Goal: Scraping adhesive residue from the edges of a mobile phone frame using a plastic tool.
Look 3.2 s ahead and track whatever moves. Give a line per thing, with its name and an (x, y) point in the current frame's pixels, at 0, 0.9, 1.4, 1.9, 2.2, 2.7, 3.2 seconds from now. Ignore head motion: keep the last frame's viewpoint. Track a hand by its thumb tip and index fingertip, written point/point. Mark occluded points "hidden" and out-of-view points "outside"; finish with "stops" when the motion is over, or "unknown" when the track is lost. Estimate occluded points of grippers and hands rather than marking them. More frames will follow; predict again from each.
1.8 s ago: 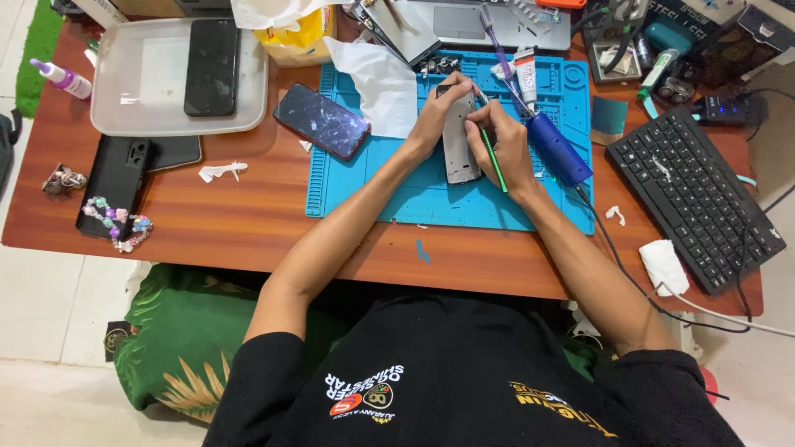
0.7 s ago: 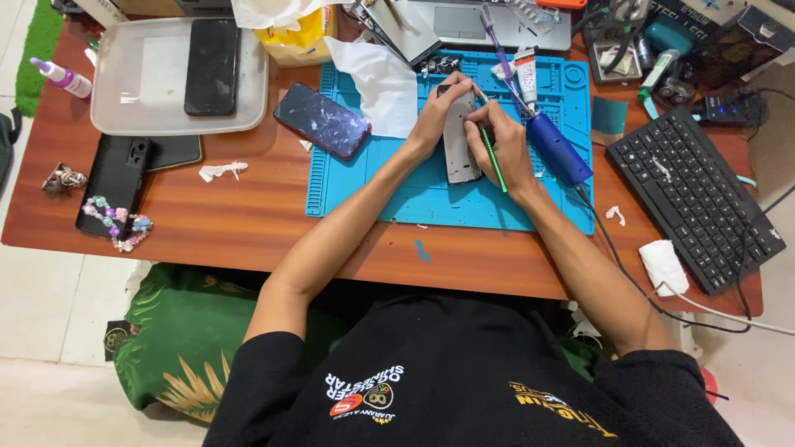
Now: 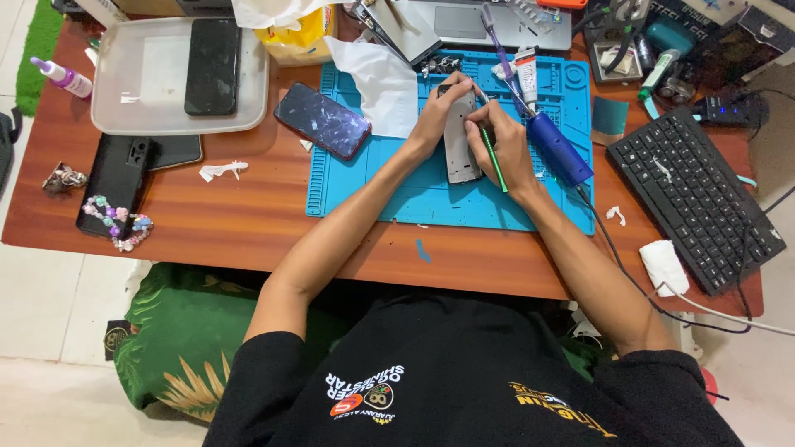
left hand: (472, 80)/(475, 97) (472, 82)/(477, 97) (471, 78)/(476, 97) (455, 64)/(475, 93) (446, 60)/(475, 92) (444, 58)/(474, 93) (436, 55)/(473, 88)
right hand: (467, 123)/(473, 127) (467, 123)/(473, 127) (472, 122)/(470, 121) (478, 120)/(483, 122) (477, 122)/(481, 123) (476, 118)/(480, 119) (478, 123)/(474, 110)

